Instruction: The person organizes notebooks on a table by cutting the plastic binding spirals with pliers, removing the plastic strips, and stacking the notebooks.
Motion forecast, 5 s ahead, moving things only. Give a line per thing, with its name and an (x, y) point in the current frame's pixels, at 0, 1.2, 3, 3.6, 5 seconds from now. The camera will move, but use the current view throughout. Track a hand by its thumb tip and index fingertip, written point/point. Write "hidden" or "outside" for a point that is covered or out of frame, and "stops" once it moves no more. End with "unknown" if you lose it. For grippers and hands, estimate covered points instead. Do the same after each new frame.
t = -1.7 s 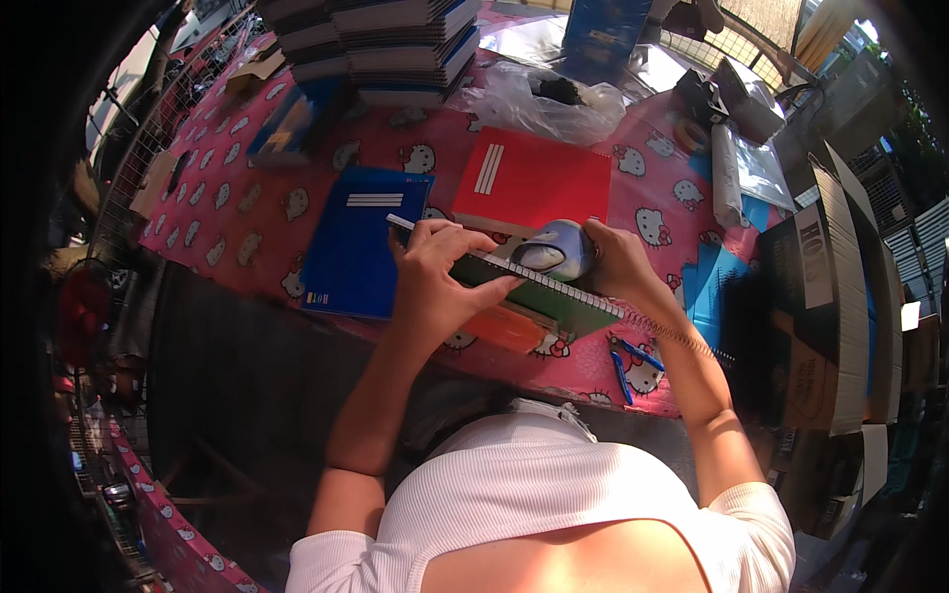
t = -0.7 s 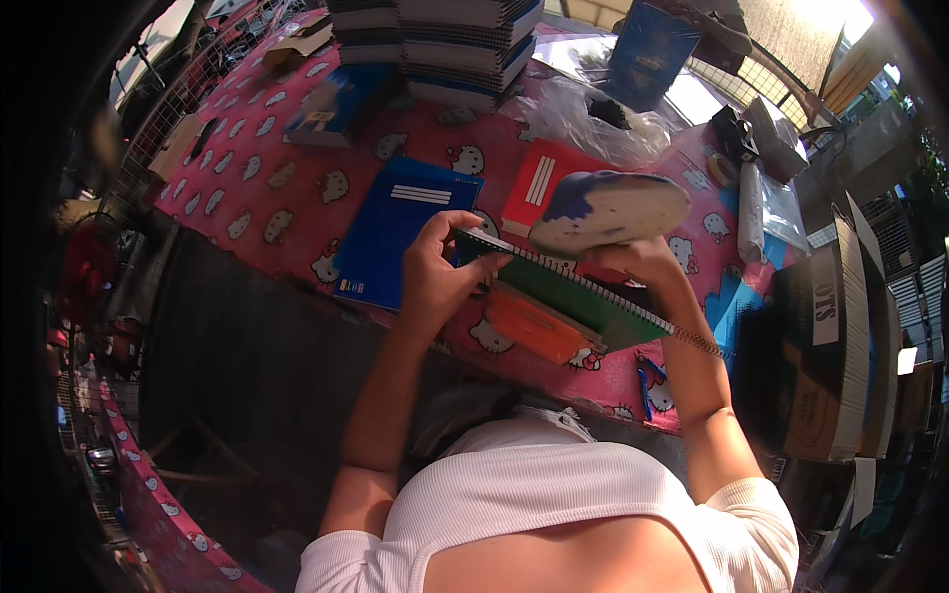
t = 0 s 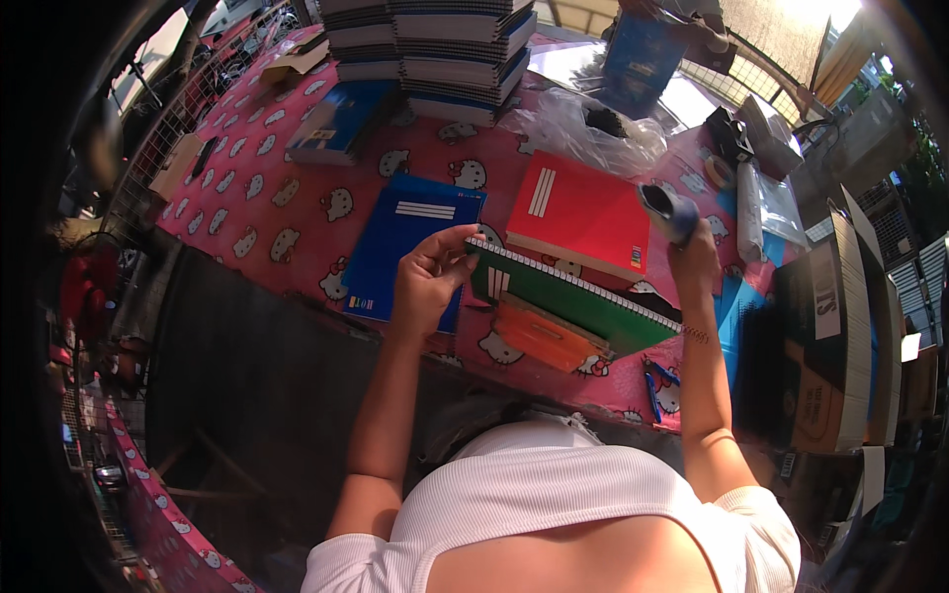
green spiral notebook: (572, 301) (680, 317) (412, 258) stops
red notebook: (581, 212) (581, 212) (571, 274) (557, 295) (549, 296)
blue and white slipper: (670, 213) (693, 280) stops
blue-handled pliers: (655, 384) (676, 375) (679, 387) stops
left hand: (477, 254)/(475, 227) (653, 321)/(678, 314) (509, 249)/(493, 207) (621, 356)/(643, 302) (635, 343)/(635, 328)
right hand: (668, 240)/(685, 230) (655, 397)/(693, 364) (621, 341)/(622, 314) (678, 330)/(683, 325) (666, 356)/(667, 335)

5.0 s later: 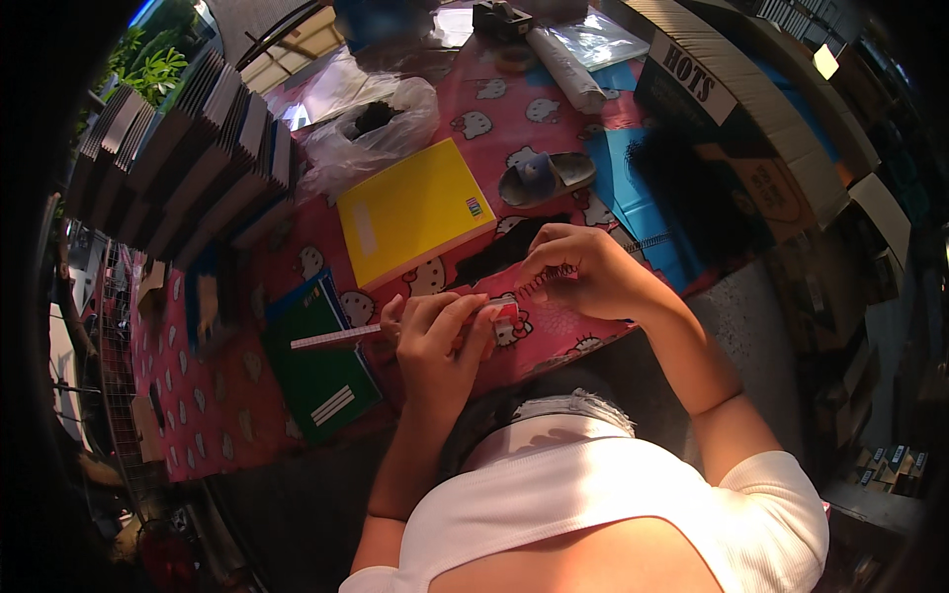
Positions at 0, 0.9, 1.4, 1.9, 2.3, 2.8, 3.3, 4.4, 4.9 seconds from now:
red notebook: (400, 329) (393, 335) (393, 338) (393, 341) (404, 341) (399, 324) (404, 320) (441, 316) (457, 321)
blue and white slipper: (546, 178) (546, 178) (546, 178) (546, 178) (538, 175) (513, 250) (499, 246) (561, 220) (446, 261)
black spiral coil: (546, 279) (523, 318) (513, 313) (541, 303) (541, 303) (516, 291) (501, 298) (493, 320) (471, 325)
left hand: (491, 312)/(479, 301) (486, 325)/(480, 301) (481, 321)/(480, 302) (479, 326)/(463, 298) (492, 334)/(462, 315) (484, 313)/(463, 308) (471, 312)/(447, 303) (476, 321)/(449, 308) (421, 323)/(393, 311)
right hand: (539, 294)/(517, 278) (514, 315)/(509, 291) (511, 316)/(514, 296) (506, 286)/(507, 237) (552, 197)/(557, 168) (535, 276)/(514, 225) (528, 267)/(497, 230) (548, 270)/(512, 225) (501, 277)/(459, 231)

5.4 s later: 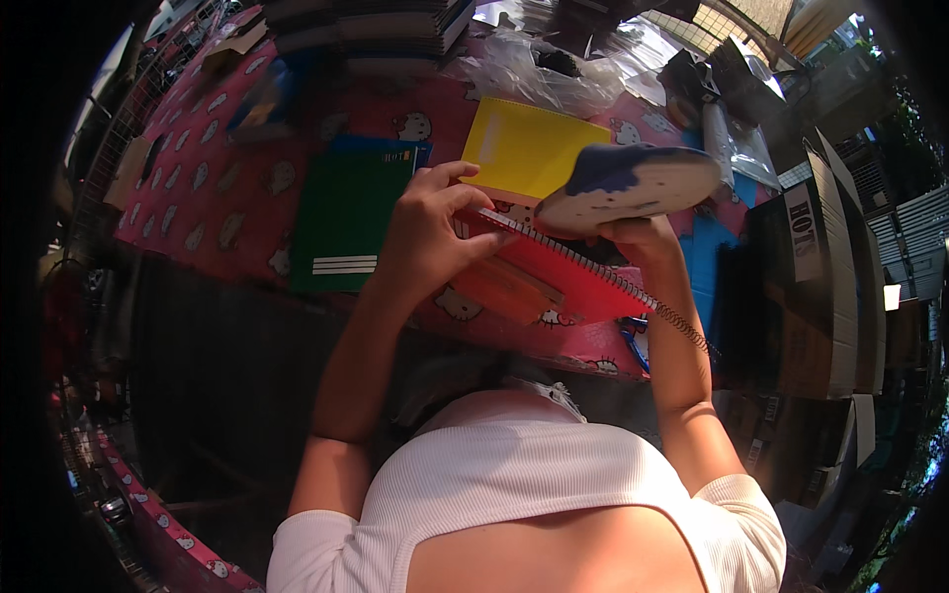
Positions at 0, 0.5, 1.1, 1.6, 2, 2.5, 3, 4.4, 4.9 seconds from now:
red notebook: (552, 270) (531, 257) (519, 245) (520, 254) (568, 242) (685, 275) (348, 197) (353, 213) (353, 213)
yellow notebook: (531, 148) (531, 148) (531, 148) (531, 148) (531, 148) (531, 148) (531, 148) (572, 159) (574, 155)
blue and white slipper: (629, 187) (562, 168) (510, 157) (650, 219) (667, 212) stops
blue-handled pliers: (635, 338) (635, 338) (635, 338) (635, 338) (629, 376) (623, 310) (625, 325) stops
black spiral coil: (605, 273) (547, 243) (521, 224) (534, 229) (607, 203) (748, 260) (401, 150) hidden hidden
left hand: (503, 239)/(491, 203) (479, 212)/(455, 165) (432, 195)/(432, 156) (427, 181)/(434, 168) (489, 176)/(484, 166) (605, 241)/(618, 228) (69, 284)/(107, 248) (486, 159)/(481, 158) (466, 124)/(464, 116)
right hand: (576, 235)/(566, 179) (555, 210)/(537, 161) (526, 204)/(511, 160) (641, 263)/(669, 237) (618, 374)/(635, 353) (610, 326)/(627, 294) (616, 317)/(634, 303) (616, 188)/(633, 184) (614, 186)/(625, 176)

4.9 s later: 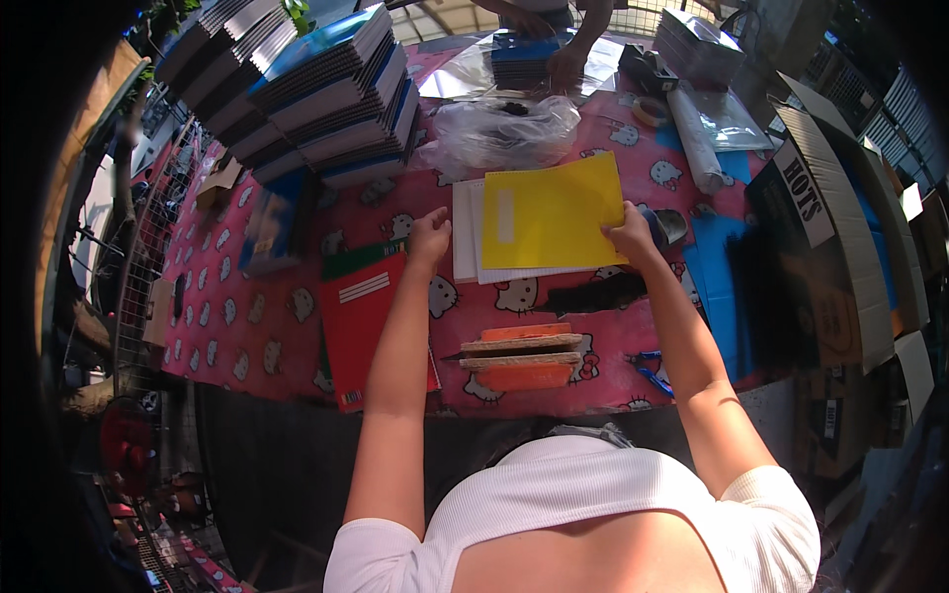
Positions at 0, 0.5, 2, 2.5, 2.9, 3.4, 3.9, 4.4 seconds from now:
yellow notebook: (552, 213) (550, 213) (552, 205) (528, 195) (514, 199) (526, 332) (527, 349) (516, 354)
left hand: (447, 213)/(444, 204) (457, 201)/(457, 180) (462, 173)/(455, 166) (449, 182)/(431, 155) (458, 223)/(442, 203) (442, 342)/(402, 297) (594, 356)/(602, 334) (592, 355)/(596, 342)
right hand: (604, 225)/(612, 209) (603, 231)/(614, 222) (600, 232)/(608, 224) (586, 221)/(591, 195) (573, 236)/(579, 203) (582, 351)/(584, 330) (733, 266)/(747, 264) (659, 344)/(656, 321)

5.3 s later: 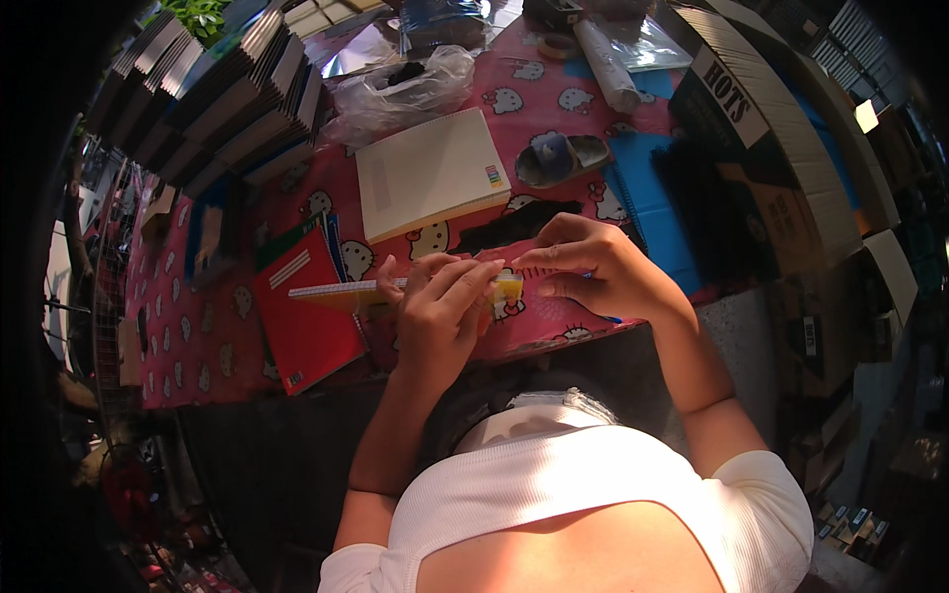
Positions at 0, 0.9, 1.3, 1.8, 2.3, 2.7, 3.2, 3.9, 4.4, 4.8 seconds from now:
yellow notebook: (400, 294) (398, 294) (414, 296) (401, 297) (408, 296) (435, 291) (440, 286) (432, 293) (427, 290) (429, 285)
blue and white slipper: (562, 159) (562, 159) (560, 158) (558, 184) (586, 184) (505, 206) (519, 166) (466, 165) (390, 220) (481, 120)
black spiral coil: (546, 270) (584, 272) (569, 277) (544, 279) (537, 275) (531, 262) (534, 259) (468, 270) (433, 273) (423, 267)
left hand: (488, 285)/(497, 263) (483, 290)/(477, 273) (494, 299)/(477, 276) (494, 295)/(473, 281) (485, 294)/(460, 275) (451, 289)/(422, 273) (419, 289)/(382, 275) (384, 291)/(342, 280) (351, 298)/(315, 280) (327, 307)/(307, 284)
right hand: (549, 282)/(523, 263) (534, 283)/(523, 262) (585, 174)/(582, 135) (560, 218)/(545, 173) (545, 251)/(511, 198) (526, 239)/(500, 201) (497, 241)/(465, 205) (446, 250)/(411, 218) (403, 242)/(372, 211) (498, 154)/(503, 136)

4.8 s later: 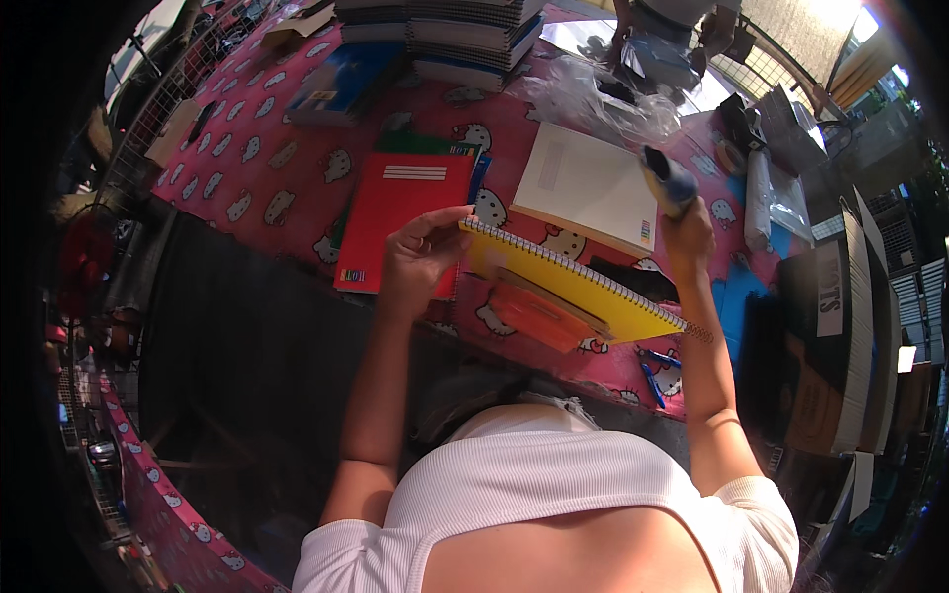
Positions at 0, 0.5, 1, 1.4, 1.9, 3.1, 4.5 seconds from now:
yellow notebook: (571, 286) (544, 275) (564, 264) (536, 261) (534, 270) (399, 224) (399, 224)
white notebook: (589, 188) (589, 188) (589, 188) (589, 188) (589, 188) (589, 188) (557, 248)
blue and white slipper: (667, 181) (697, 233) stops
blue-handled pliers: (652, 369) (652, 369) (650, 367) (632, 393) (603, 380) (647, 351) (647, 351)
black spiral coil: (586, 271) (577, 263) (609, 244) (625, 302) (618, 298) hidden hidden
left hand: (466, 239)/(465, 205) (459, 196)/(466, 184) (485, 173)/(487, 166) (572, 353)/(583, 337) (571, 344)/(583, 332) (528, 283)/(552, 251) (502, 246)/(452, 190)
right hand: (660, 216)/(673, 205) (685, 347)/(692, 330) (638, 375)/(673, 346) (612, 411)/(638, 369) (605, 400)/(602, 368) (632, 223)/(643, 231) (593, 308)/(624, 274)

